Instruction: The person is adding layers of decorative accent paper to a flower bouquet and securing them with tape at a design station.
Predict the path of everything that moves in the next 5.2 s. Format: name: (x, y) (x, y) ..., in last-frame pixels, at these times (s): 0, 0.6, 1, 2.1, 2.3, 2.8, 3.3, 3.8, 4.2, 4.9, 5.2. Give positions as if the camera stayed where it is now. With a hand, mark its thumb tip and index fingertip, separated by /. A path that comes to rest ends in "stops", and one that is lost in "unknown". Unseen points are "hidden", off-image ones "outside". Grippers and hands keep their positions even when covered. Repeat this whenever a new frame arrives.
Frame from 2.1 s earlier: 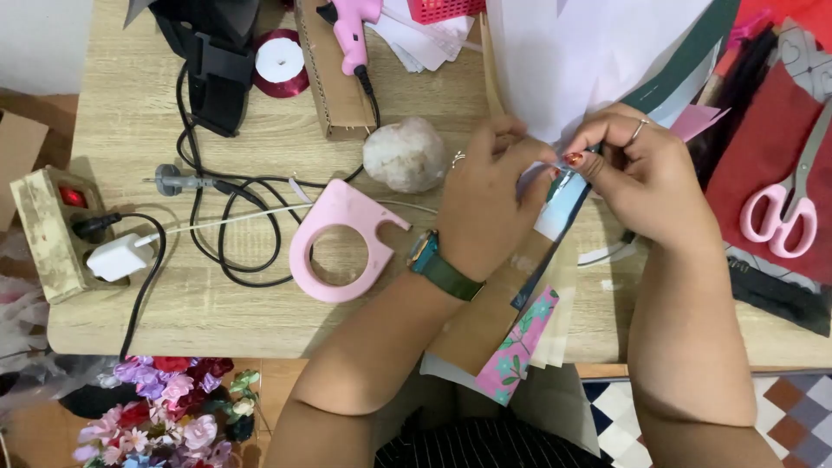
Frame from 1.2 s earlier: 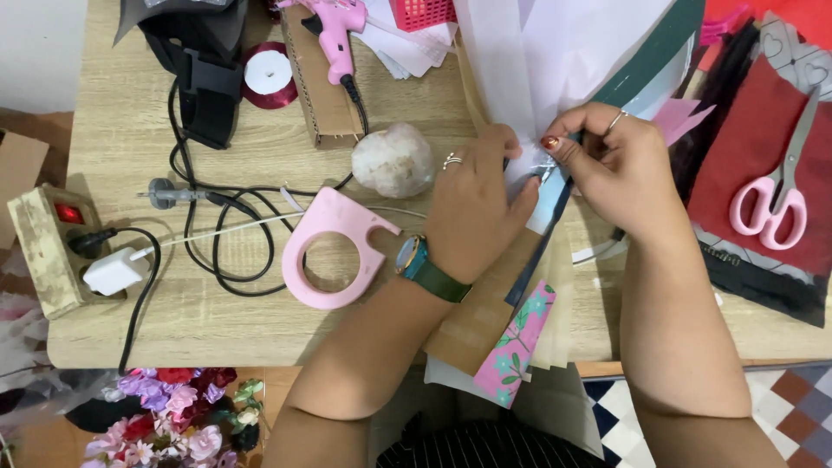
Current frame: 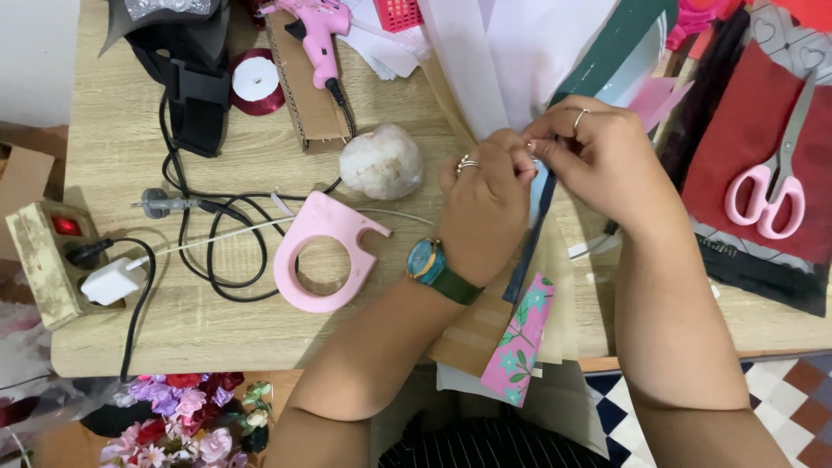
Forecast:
pink paper-wrapped bouquet: (533, 169) (535, 171) (553, 182) (541, 162) (543, 153) (543, 151) (529, 160) (521, 163) stops
translucent beige paper sheet: hidden hidden hidden (553, 286) (514, 280) (622, 251) (581, 288) (520, 267) (489, 274) (484, 283) (492, 282)
strip of clear tape: (530, 153) (528, 169) (561, 162) (577, 162) (593, 158) (612, 148) (542, 157) (546, 160) (557, 148) stops
left hand: (525, 164)/(493, 145) (546, 186)/(506, 144) (568, 207)/(509, 147) (518, 166)/(510, 168) (498, 152)/(485, 165) (473, 143)/(456, 131) (558, 229)/(524, 215) (514, 211)/(508, 212) (505, 212)/(504, 215) (504, 225)/(493, 225) (508, 222)/(497, 219)
right hand: (536, 141)/(525, 139) (537, 158)/(531, 159) (597, 153)/(589, 173) (618, 154)/(621, 161) (658, 161)/(677, 155) (697, 140)/(720, 113) (557, 175)/(585, 117) (550, 166)/(575, 109) (562, 141)/(593, 88) (562, 130)/(594, 82) (568, 134)/(596, 86)

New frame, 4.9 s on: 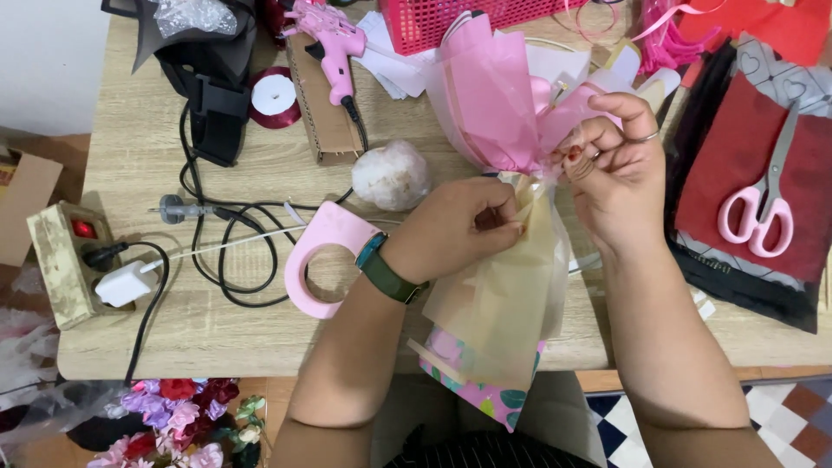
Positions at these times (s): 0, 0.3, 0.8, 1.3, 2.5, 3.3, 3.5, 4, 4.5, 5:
pink paper-wrapped bouquet: (530, 179) (532, 179) (532, 177) (523, 172) (541, 171) (532, 164) stops
translucent beige paper sheet: (497, 286) (504, 285) (585, 300) (592, 288) (503, 279) (496, 278) (504, 281) (509, 289) (499, 285) (495, 284)
strip of clear tape: (562, 156) (564, 156) (558, 169) (570, 177) (514, 183) (523, 175) (540, 184) (536, 190) (547, 189) (537, 186)
left hand: (517, 231)/(506, 231) (520, 228)/(510, 225) (548, 220)/(531, 181) (564, 221)/(554, 165) (508, 187)/(510, 155) (520, 175)/(500, 153) (540, 186)/(517, 156) (536, 200)/(517, 146) (548, 197)/(546, 152) (522, 197)/(511, 127)
right hand: (571, 144)/(602, 101) (577, 148)/(603, 104) (591, 179)/(597, 106) (599, 185)/(598, 109) (562, 197)/(680, 75) (526, 177)/(534, 169) (531, 177)/(539, 172) (530, 175)/(534, 164) (544, 183)/(541, 170) (530, 180)/(533, 169)

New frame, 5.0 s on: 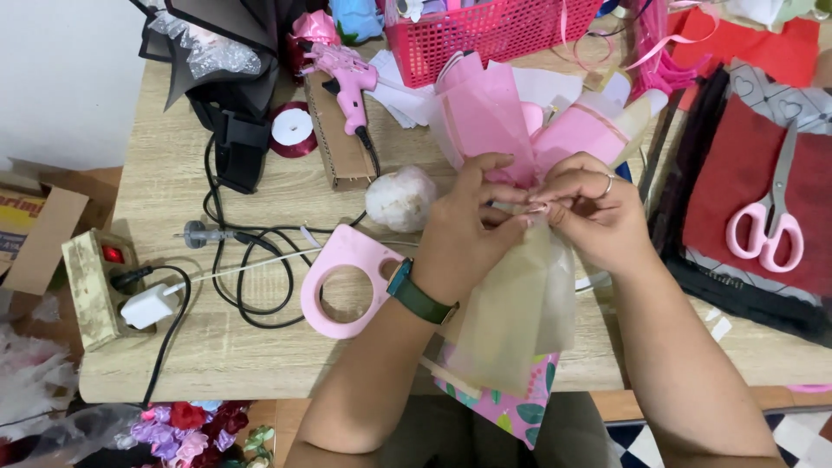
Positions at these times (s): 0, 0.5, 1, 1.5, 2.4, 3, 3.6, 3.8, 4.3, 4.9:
pink paper-wrapped bouquet: (530, 192) (529, 194) (538, 190) (539, 187) (582, 179) (582, 173) (596, 171) (595, 170) (558, 182) (508, 194)
translucent beige paper sheet: (501, 306) (498, 305) (515, 298) (498, 287) (463, 233) (484, 254) (482, 238) (477, 230) (469, 210) (474, 230)
strip of clear tape: (537, 211) (539, 209) (605, 175) (612, 167) (624, 163) (614, 163) (616, 165) hidden hidden hidden
left hand: (523, 221)/(510, 157) (523, 219)/(506, 184) (516, 216)/(499, 180) (495, 202)/(473, 171) (436, 154)/(428, 145) (478, 171)/(477, 178) (465, 158)/(463, 165) (446, 147)/(451, 156) (454, 158)/(428, 136) (486, 179)/(450, 104)
right hand: (530, 206)/(533, 195) (532, 199)/(535, 203) (577, 175)/(581, 181) (588, 169)/(589, 167) (640, 156)/(633, 155) (629, 178)/(638, 145) (594, 188)/(615, 161) (605, 177)/(679, 155) (592, 196)/(621, 184) (526, 188)/(532, 188)

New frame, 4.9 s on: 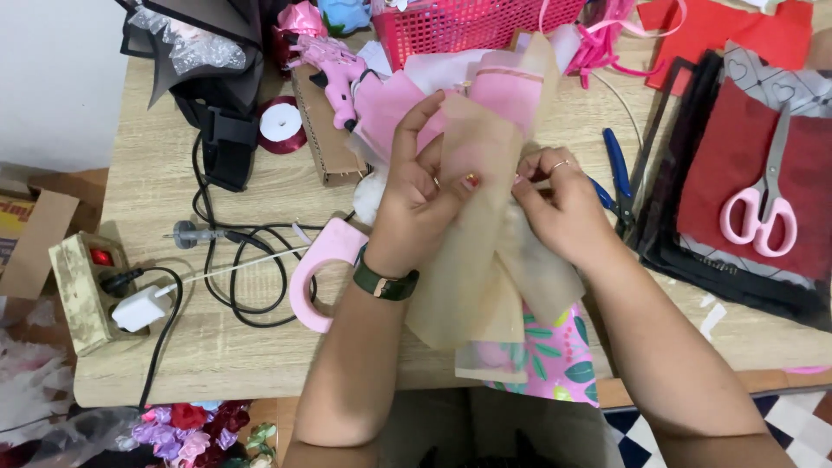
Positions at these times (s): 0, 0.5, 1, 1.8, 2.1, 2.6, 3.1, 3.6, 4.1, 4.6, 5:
translucent beige paper sheet: (465, 227) (528, 237) (530, 246) (525, 233) (533, 254) (536, 304) (549, 207) (585, 209) (579, 201) (559, 214) (577, 201)
left hand: (476, 175)/(439, 99) (491, 190)/(484, 124) (490, 195)/(491, 131) (501, 200)/(486, 120) (502, 205)/(459, 108) (499, 228)/(482, 174) (470, 163)/(424, 138) (506, 183)/(476, 157) (511, 210)/(480, 169) (512, 201)/(478, 163) (505, 200)/(471, 161)
right hand: (518, 183)/(525, 182) (600, 169)/(594, 163) (588, 174)/(602, 132) (577, 199)/(593, 116) (579, 209)/(625, 232) (557, 268)/(537, 193) (588, 243)/(584, 201) (540, 203)/(546, 181) (543, 185)/(543, 185) (583, 154)/(579, 174) (540, 186)/(562, 164)

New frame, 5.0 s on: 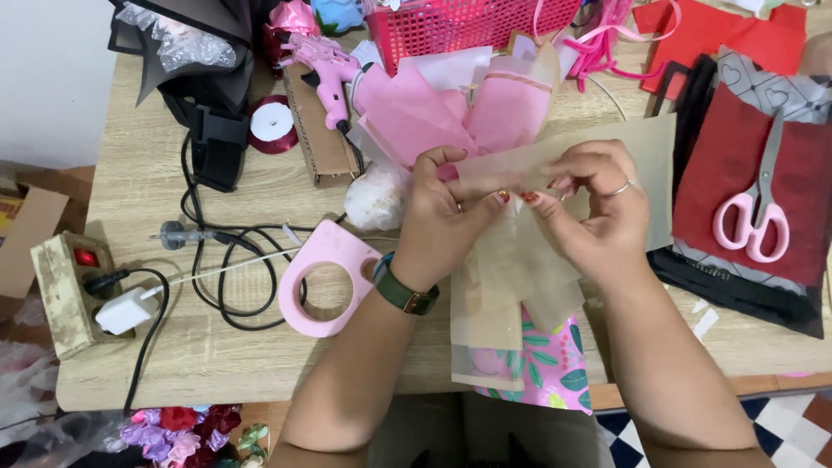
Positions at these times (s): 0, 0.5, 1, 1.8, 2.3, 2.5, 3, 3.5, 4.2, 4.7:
pink paper-wrapped bouquet: (487, 174) (487, 174) (487, 174) (487, 174) (487, 174) (487, 174) (487, 174) (483, 185) (503, 177) (514, 173)
translucent beige paper sheet: (566, 202) (569, 215) (534, 178) (535, 166) (460, 83) (450, 73) (338, 93) (353, 103) (512, 143) (565, 151)
left hand: (494, 200)/(460, 161) (500, 203)/(467, 163) (454, 187)/(467, 119) (483, 205)/(476, 140) (435, 164)/(366, 131) (424, 156)/(352, 116) (331, 143)/(235, 124) (342, 147)/(256, 114) (445, 191)/(408, 117) (483, 205)/(452, 120)
right hand: (528, 186)/(550, 164) (535, 175)/(533, 183) (580, 156)/(583, 160) (610, 141)/(589, 170) (611, 156)/(583, 161) (618, 140)/(592, 172) (551, 177)/(558, 139) (498, 210)/(539, 139) (569, 164)/(566, 146) (676, 104)/(680, 104)

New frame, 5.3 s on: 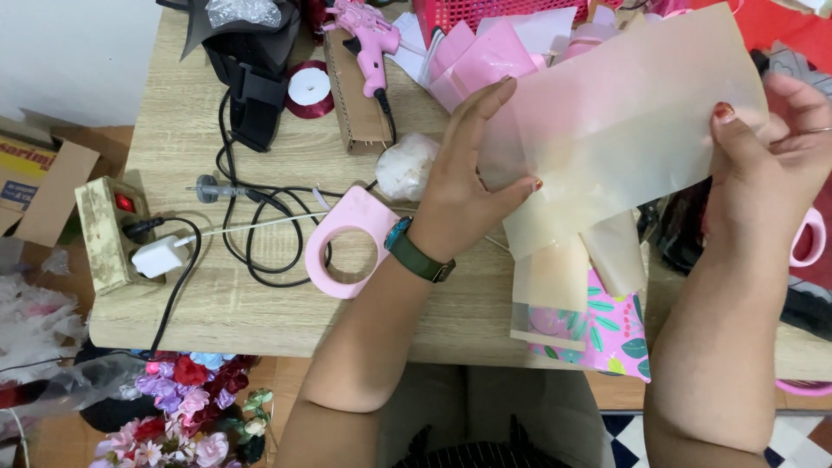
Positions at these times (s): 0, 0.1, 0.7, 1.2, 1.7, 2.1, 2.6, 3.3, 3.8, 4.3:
pink paper-wrapped bouquet: (553, 153) (553, 153) (553, 153) (553, 153) (553, 153) (553, 153) (553, 153) (553, 153) (553, 153) (568, 141)
translucent beige paper sheet: (621, 127) (622, 128) (596, 134) (584, 280) (627, 130) outside (761, 174) (797, 173) (809, 191) (809, 191)
pink-handled scissors: (809, 231) (809, 231) (809, 231) (809, 231) (809, 231) hidden hidden (801, 191) stops
left hand: (530, 181)/(510, 86) (531, 179)/(511, 86) (533, 178)/(435, 61) (515, 234)/(565, 181) (611, 226)/(573, 91) outside/(810, 53) (733, 173)/(736, 127) (772, 145)/(782, 100) (567, 124)/(543, 131) (566, 167)/(557, 142)
right hand: (723, 110)/(777, 83) (721, 113)/(776, 85) (747, 108)/(753, 91) (669, 211)/(660, 127) (733, 150)/(753, 107) outside outside (751, 237)/(796, 205) (674, 143)/(670, 118) (630, 122)/(626, 128)

